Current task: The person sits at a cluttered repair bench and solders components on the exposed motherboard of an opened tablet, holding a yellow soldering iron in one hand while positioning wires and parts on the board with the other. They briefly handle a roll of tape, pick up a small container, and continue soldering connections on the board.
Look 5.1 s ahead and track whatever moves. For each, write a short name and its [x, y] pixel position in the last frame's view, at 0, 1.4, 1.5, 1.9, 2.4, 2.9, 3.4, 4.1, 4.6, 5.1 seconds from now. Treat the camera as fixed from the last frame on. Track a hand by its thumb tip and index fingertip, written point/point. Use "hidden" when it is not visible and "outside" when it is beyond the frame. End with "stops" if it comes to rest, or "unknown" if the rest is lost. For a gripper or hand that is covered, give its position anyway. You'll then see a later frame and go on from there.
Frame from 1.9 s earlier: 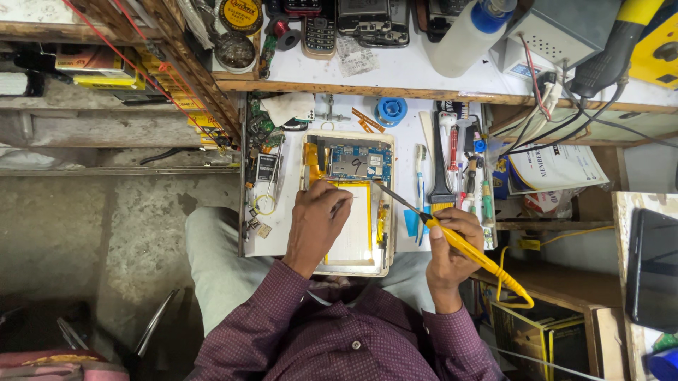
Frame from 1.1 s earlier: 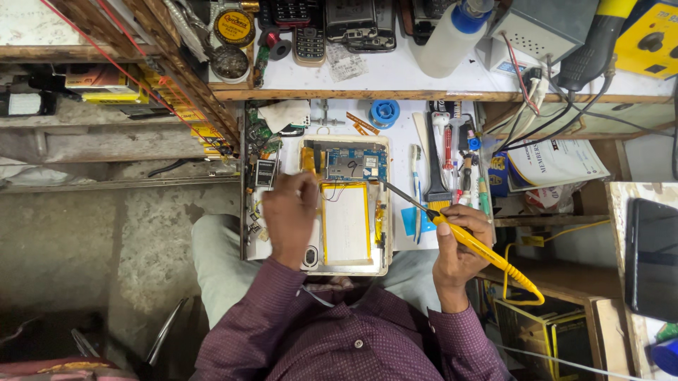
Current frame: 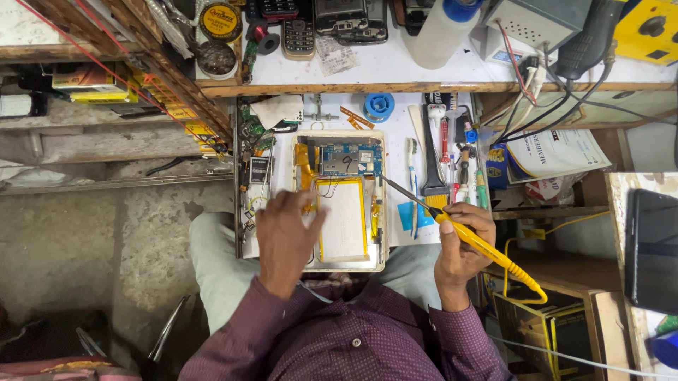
yellow soldering iron: [463, 231] [415, 234] [414, 235] [412, 234] [415, 233] [421, 233] [421, 233] [418, 234] stops
left hand: [326, 214]/[312, 201] [325, 205]/[320, 185] [326, 206]/[328, 189] [325, 209]/[329, 190] [331, 194]/[323, 190] [328, 188]/[324, 184] [326, 202]/[317, 189] [319, 198]/[315, 193] [311, 186]/[307, 185] [314, 182]/[305, 185]
right hand: [445, 221]/[458, 218] [401, 234]/[400, 227] [400, 233]/[399, 227] [397, 234]/[396, 227] [400, 232]/[399, 225] [408, 231]/[409, 222] [407, 232]/[409, 222] [404, 234]/[405, 222] stops

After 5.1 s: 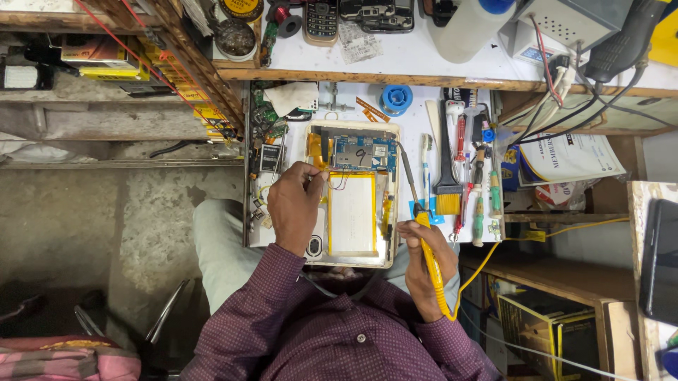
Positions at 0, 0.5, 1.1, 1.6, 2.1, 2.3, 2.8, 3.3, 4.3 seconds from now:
yellow soldering iron: [424, 233] [423, 233] [423, 234] [420, 235] [427, 234] [429, 234] [445, 230] [444, 185] [433, 167]
left hand: [324, 174]/[315, 177] [327, 177]/[320, 176] [337, 180]/[334, 175] [334, 195]/[334, 181] [334, 183]/[331, 180] [334, 182]/[332, 179] [342, 181]/[338, 181] stops
right hand: [409, 235]/[412, 223] [408, 234]/[411, 222] [407, 234]/[410, 224] [405, 233]/[407, 224] [413, 232]/[416, 221] [413, 231]/[419, 217] [419, 223]/[434, 206] [422, 178]/[439, 172] [406, 161]/[422, 157]

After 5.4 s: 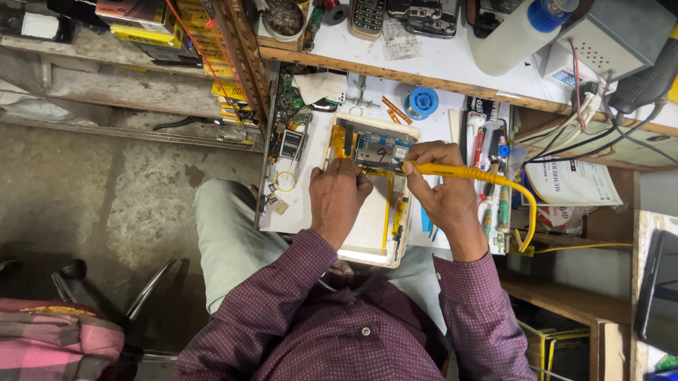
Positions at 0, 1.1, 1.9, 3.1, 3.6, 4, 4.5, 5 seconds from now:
yellow soldering iron: [439, 169] [434, 162] [485, 189] [449, 190] [445, 187] [444, 186] stops
left hand: [360, 179]/[355, 177] [358, 182]/[353, 180] [357, 184]/[353, 184] [364, 194]/[364, 187] stops
right hand: [406, 167]/[423, 161] [400, 160]/[417, 155] [464, 177]/[482, 176] [421, 186]/[441, 178] [420, 183]/[438, 175] [419, 182]/[438, 174] [415, 181]/[434, 175] [413, 182]/[431, 177]

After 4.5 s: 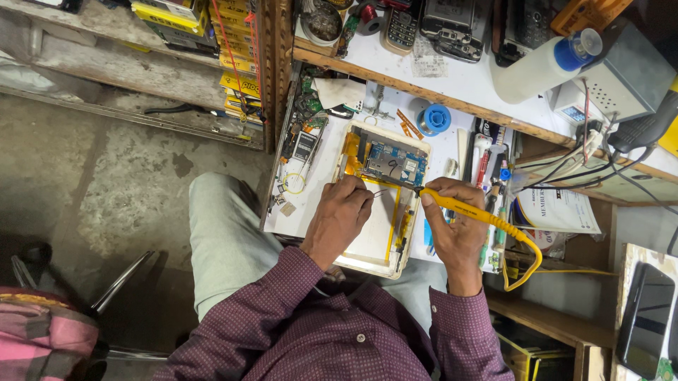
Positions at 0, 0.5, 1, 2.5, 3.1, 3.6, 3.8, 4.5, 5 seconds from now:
yellow soldering iron: [450, 203] [449, 205] [449, 205] [449, 204] [449, 203] [524, 219] [525, 240] [524, 267] [528, 283]
left hand: [370, 203]/[368, 198] [369, 204]/[368, 199] [369, 204]/[368, 199] [370, 204]/[369, 200] [370, 204]/[369, 200] [371, 204]/[370, 200] [370, 203]/[371, 198] [357, 163]/[361, 150] [418, 135]/[420, 111]
right hand: [425, 197]/[444, 193] [423, 197]/[443, 194] [422, 197]/[441, 193] [422, 197]/[441, 193] [422, 196]/[442, 193] [502, 207]/[524, 208] [510, 227]/[529, 234] [513, 251]/[528, 252] [518, 268]/[535, 270]

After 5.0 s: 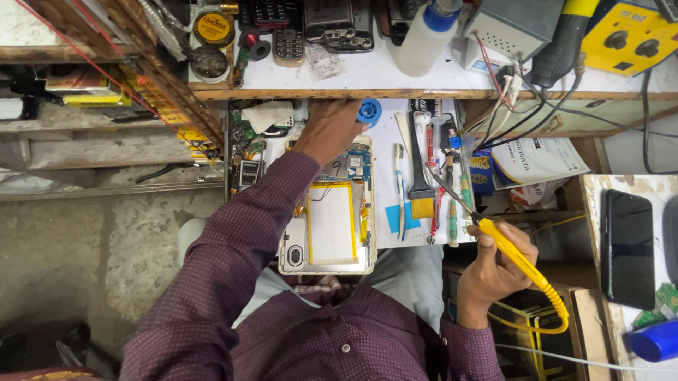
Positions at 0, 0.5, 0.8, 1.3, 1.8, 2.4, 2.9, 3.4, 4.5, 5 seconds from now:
yellow soldering iron: [501, 242] [496, 245] [496, 248] [441, 226] [404, 235] [396, 218] [442, 194] [420, 179] [404, 185] [401, 187]
blue solder wire spool: [368, 111] [374, 118] [367, 144] [378, 235] [351, 257] [298, 229] [300, 190] [300, 182] stops
left hand: [364, 128]/[361, 105] [375, 141]/[368, 104] [362, 169]/[373, 130] [373, 257]/[383, 218] [369, 247]/[368, 240] [321, 223]/[320, 218] [314, 186]/[312, 185] [314, 181]/[310, 180] stops
right hand: [487, 231]/[506, 228] [483, 234]/[499, 231] [483, 238]/[498, 231] [400, 230]/[420, 221] [374, 246]/[384, 241] [380, 223]/[382, 210] [422, 191]/[432, 179] [400, 178]/[406, 170] [379, 184]/[382, 177] [376, 187]/[380, 181]

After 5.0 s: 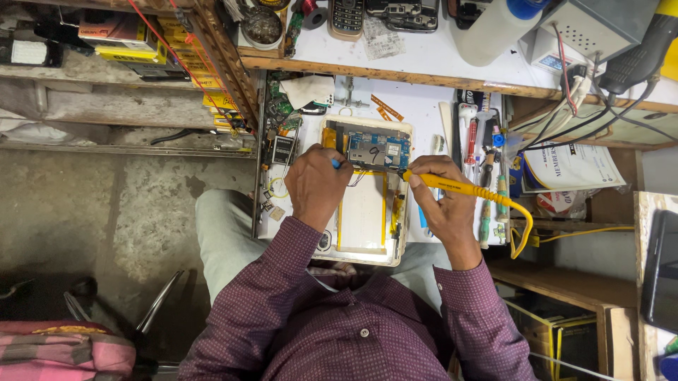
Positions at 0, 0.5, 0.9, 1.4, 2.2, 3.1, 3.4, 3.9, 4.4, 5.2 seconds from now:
yellow soldering iron: [439, 182] [438, 182] [441, 181] [441, 181] [436, 178] [437, 174] [438, 175] [437, 174] [500, 180] [470, 182]
right hand: [412, 178]/[417, 173] [412, 179]/[418, 172] [415, 176]/[418, 171] [416, 177]/[420, 172] [406, 174]/[413, 168] [410, 170]/[416, 165] [410, 171]/[416, 166] [410, 171]/[415, 167] [481, 167]/[487, 167] [450, 173]/[455, 170]

